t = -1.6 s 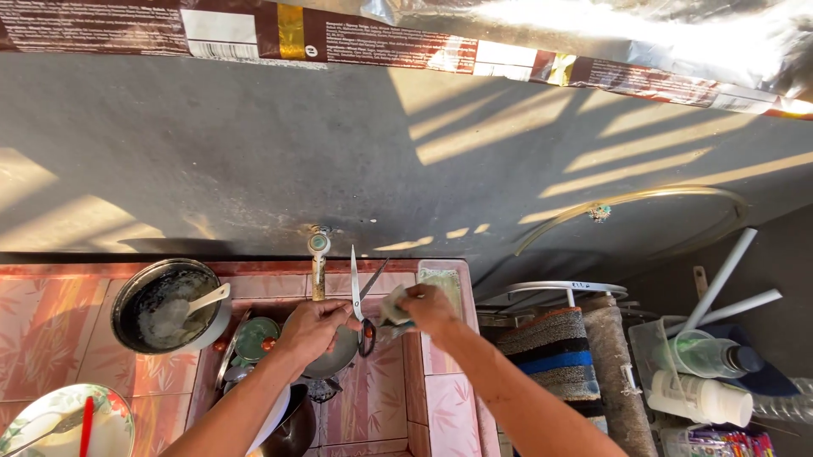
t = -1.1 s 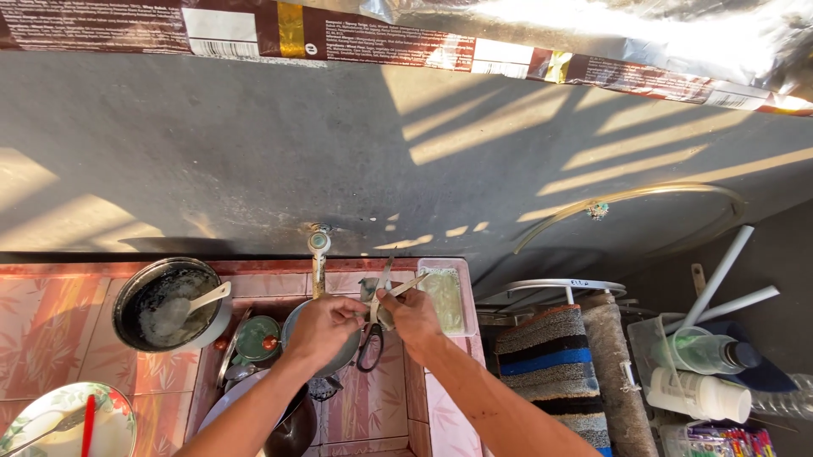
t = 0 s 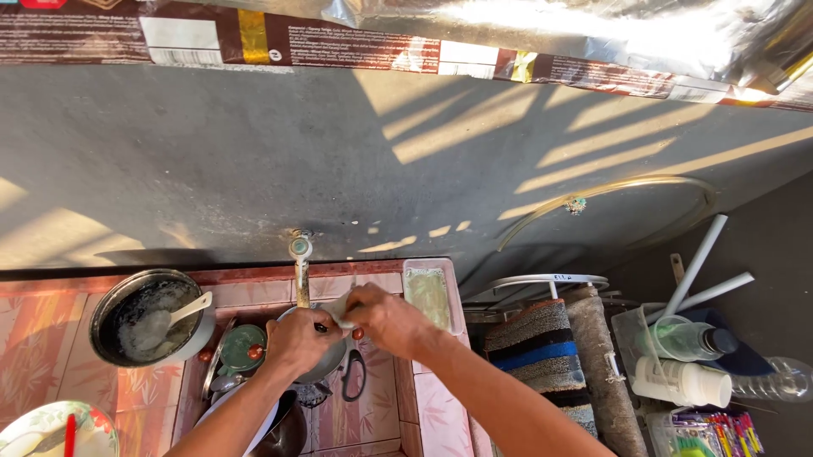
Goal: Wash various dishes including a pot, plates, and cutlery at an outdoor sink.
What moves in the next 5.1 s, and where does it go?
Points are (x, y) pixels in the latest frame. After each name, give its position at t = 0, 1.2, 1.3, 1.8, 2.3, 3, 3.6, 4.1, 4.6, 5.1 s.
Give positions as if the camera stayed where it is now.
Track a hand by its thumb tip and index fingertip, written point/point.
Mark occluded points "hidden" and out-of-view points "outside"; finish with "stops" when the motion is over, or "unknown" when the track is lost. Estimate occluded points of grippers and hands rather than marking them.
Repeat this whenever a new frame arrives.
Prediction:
black-handled scissors: (352, 349) (350, 312) (352, 311) (358, 319) (359, 313) (355, 317) (341, 327) (358, 337) (350, 351) (306, 385)
worn green dish sponge: (343, 311) (362, 293) (365, 293) (362, 304) (386, 277) (396, 300) (365, 332) (374, 324) (411, 301) (421, 298)
left hand: (349, 335)/(336, 337) (349, 303)/(335, 313) (349, 302)/(335, 312) (353, 312)/(341, 318) (353, 308)/(339, 315) (346, 316)/(340, 321) (340, 330)/(339, 318) (351, 339)/(354, 326) (343, 360)/(347, 347) (298, 396)/(300, 383)
right hand: (361, 319)/(340, 325) (381, 298)/(368, 285) (383, 303)/(371, 286) (369, 296)/(371, 291) (389, 263)/(390, 263) (396, 288)/(395, 287) (348, 324)/(351, 318) (363, 321)/(362, 317) (397, 300)/(395, 297) (319, 298)/(328, 266)

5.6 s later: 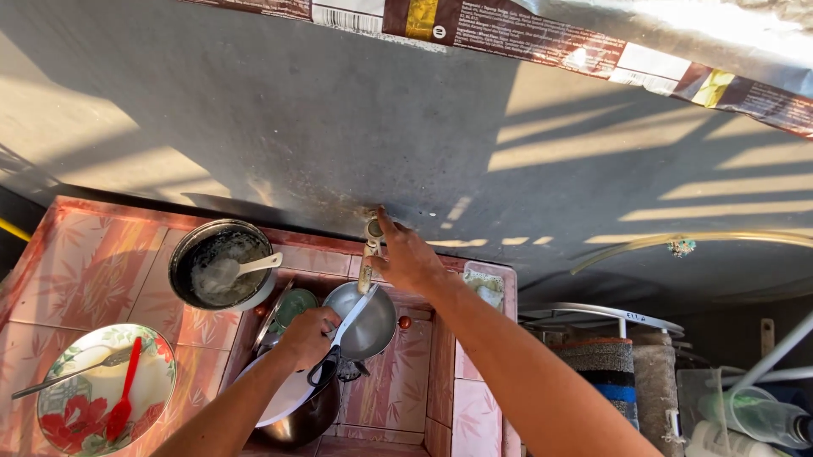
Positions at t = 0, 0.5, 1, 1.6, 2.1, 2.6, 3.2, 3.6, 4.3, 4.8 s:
black-handled scissors: (337, 343) (352, 358) (358, 349) (362, 351) (360, 348) (358, 352) (360, 357) (359, 353) (362, 354) (370, 353)
left hand: (327, 343)/(335, 327) (346, 359)/(349, 352) (344, 339)/(348, 339) (355, 304)/(360, 302) (358, 299)/(361, 300) (357, 303)/(360, 306) (354, 311)/(354, 307) (358, 316)/(353, 312) (352, 303)/(355, 305) (356, 303)/(358, 302)
right hand: (367, 259)/(383, 205) (400, 311)/(403, 290) (355, 325)/(353, 324) (363, 312)/(356, 319) (363, 316)/(359, 322) (357, 316)/(356, 316) (360, 312)/(361, 306) (359, 306)/(365, 297) (352, 320)/(365, 314) (358, 317)/(369, 310)

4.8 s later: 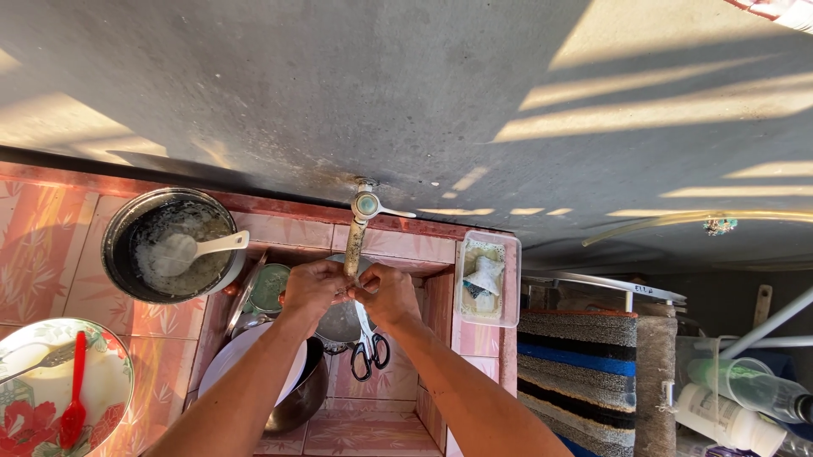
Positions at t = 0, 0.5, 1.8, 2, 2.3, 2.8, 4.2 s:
black-handled scissors: (366, 330) (360, 335) (392, 313) (371, 321) (330, 323) (111, 365) hidden
left hand: (347, 276)/(349, 274) (346, 280)/(347, 280) (329, 284)/(332, 281) (296, 282)/(300, 281) (230, 301)/(235, 298) outside unknown
right hand: (351, 292)/(363, 284) (351, 288)/(352, 289) (388, 326)/(390, 315) (391, 340)/(388, 308) (362, 330)/(362, 313) (197, 297)/(194, 271) unknown

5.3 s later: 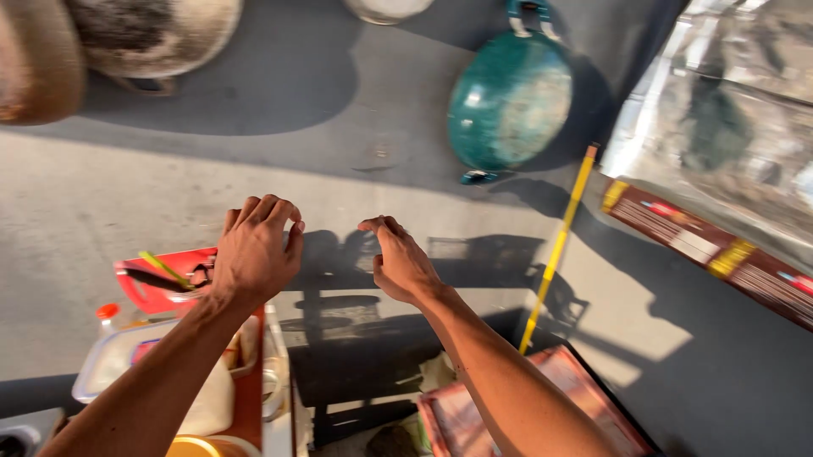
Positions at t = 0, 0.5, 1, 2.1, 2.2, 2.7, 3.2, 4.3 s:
left hand: (297, 228)/(295, 222) outside outside outside outside outside outside outside
right hand: (387, 263)/(363, 230) outside outside outside outside outside outside outside

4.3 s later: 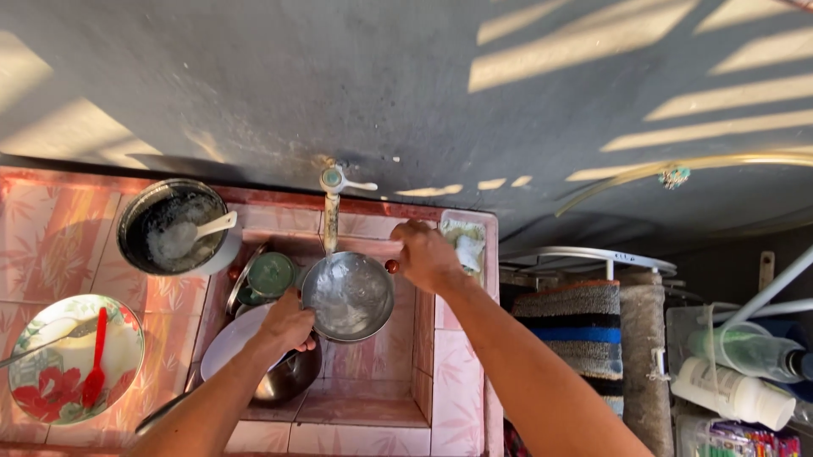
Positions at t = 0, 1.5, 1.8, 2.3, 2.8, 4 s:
worn green dish sponge: (466, 251) (454, 260) (455, 265) (458, 269) (452, 270) (450, 272)
small steel bowl with red knobs: (347, 296) (371, 310) (377, 303) (383, 300) (369, 321) (377, 290)
left hand: (310, 309)/(305, 302) (336, 316)/(335, 331) (346, 316)/(325, 300) (352, 298)/(361, 248) (332, 304)/(324, 317) (344, 303)/(321, 278)
right hand: (409, 249)/(396, 243) (455, 275)/(451, 253) (460, 280)/(453, 261) (451, 276)/(457, 258) (449, 283)/(448, 258) (449, 277)/(456, 259)

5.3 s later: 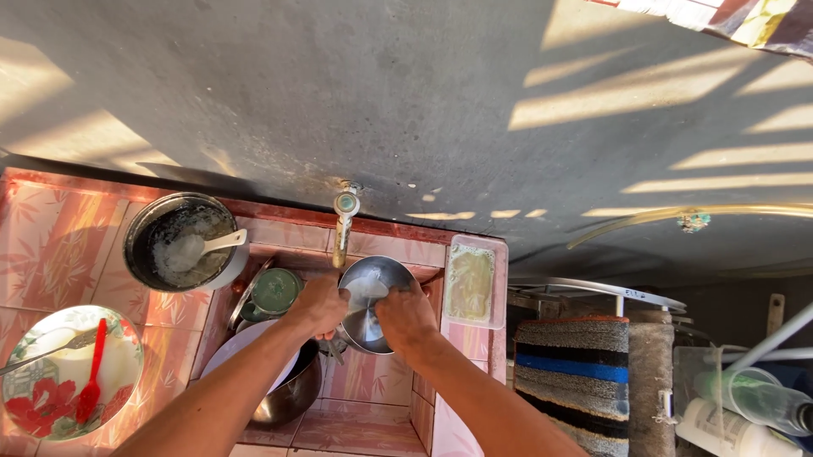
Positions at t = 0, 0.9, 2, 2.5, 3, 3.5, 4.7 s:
worn green dish sponge: (375, 320) (374, 332) (389, 315) (370, 327) (377, 340) (359, 336) (373, 299)
small steel bowl with red knobs: (376, 302) (374, 299) (388, 312) (398, 311) (367, 301) (372, 298) (360, 329)
left hand: (348, 292)/(341, 303) (332, 293)/(337, 292) (353, 290)/(342, 282) (363, 287)/(354, 280) (322, 277)/(324, 287) (330, 274)/(334, 283) (324, 314)/(339, 294)
right hand: (395, 321)/(392, 315) (377, 347)/(365, 337) (390, 333)/(404, 313) (375, 347)/(372, 332) (392, 353)/(383, 343) (370, 363)/(360, 334) (407, 336)/(372, 311)

